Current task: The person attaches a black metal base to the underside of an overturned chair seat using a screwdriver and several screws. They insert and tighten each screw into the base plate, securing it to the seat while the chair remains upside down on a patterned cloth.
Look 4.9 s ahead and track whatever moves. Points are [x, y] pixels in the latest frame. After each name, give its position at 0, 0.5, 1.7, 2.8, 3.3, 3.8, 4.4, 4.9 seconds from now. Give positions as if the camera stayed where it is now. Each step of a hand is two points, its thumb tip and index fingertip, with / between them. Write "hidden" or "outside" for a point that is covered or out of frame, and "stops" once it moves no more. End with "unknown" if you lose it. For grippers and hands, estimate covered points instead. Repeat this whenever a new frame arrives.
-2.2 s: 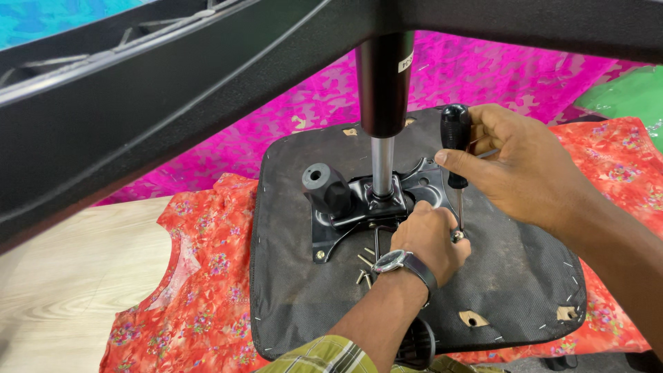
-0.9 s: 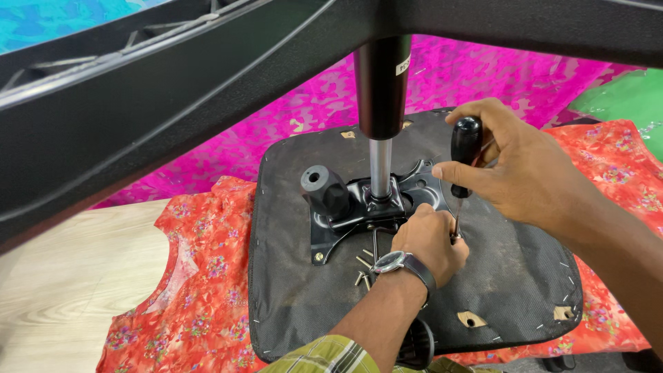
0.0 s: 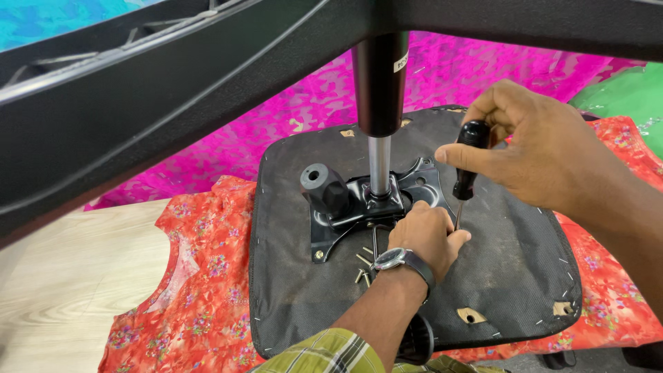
black-handled screwdriver: [465, 178] [469, 180] [464, 180] [469, 179] [473, 175] [477, 174] [485, 176] [487, 173]
left hand: [468, 237]/[447, 240] [458, 237]/[446, 227] [477, 236]/[445, 233] [467, 233]/[449, 229] [472, 237]/[446, 224] [463, 235]/[452, 233] stops
right hand: [447, 158]/[478, 129] [475, 161]/[449, 152] [469, 162]/[461, 125] [472, 160]/[509, 142] [491, 151]/[479, 127] [491, 157]/[480, 138] [484, 148]/[496, 129] [508, 151]/[490, 126]

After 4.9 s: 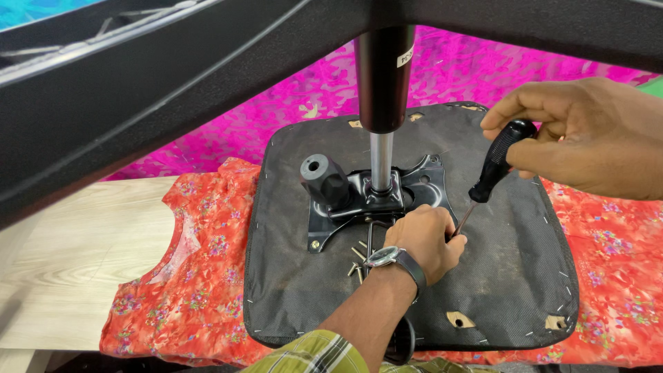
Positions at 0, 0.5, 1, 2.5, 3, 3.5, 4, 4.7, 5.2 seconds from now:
right hand: [511, 159]/[497, 131] [520, 158]/[494, 135] [486, 136]/[500, 125] [523, 174]/[512, 143] [491, 165]/[526, 147] [494, 161]/[489, 127] [496, 168]/[495, 148] [489, 149]/[540, 163] [517, 167]/[500, 145]

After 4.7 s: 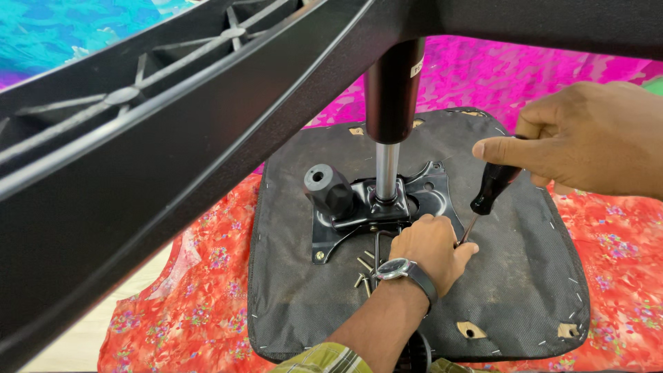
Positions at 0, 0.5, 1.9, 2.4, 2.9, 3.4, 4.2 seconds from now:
left hand: [476, 250]/[448, 253] [462, 249]/[451, 240] [463, 248]/[460, 244] [460, 254]/[456, 236] [467, 247]/[450, 243] stops
right hand: [490, 157]/[542, 168] [519, 174]/[499, 152] [485, 170]/[513, 167] [492, 171]/[525, 172] [489, 181]/[511, 179] [488, 182]/[509, 178] [518, 190]/[491, 187]

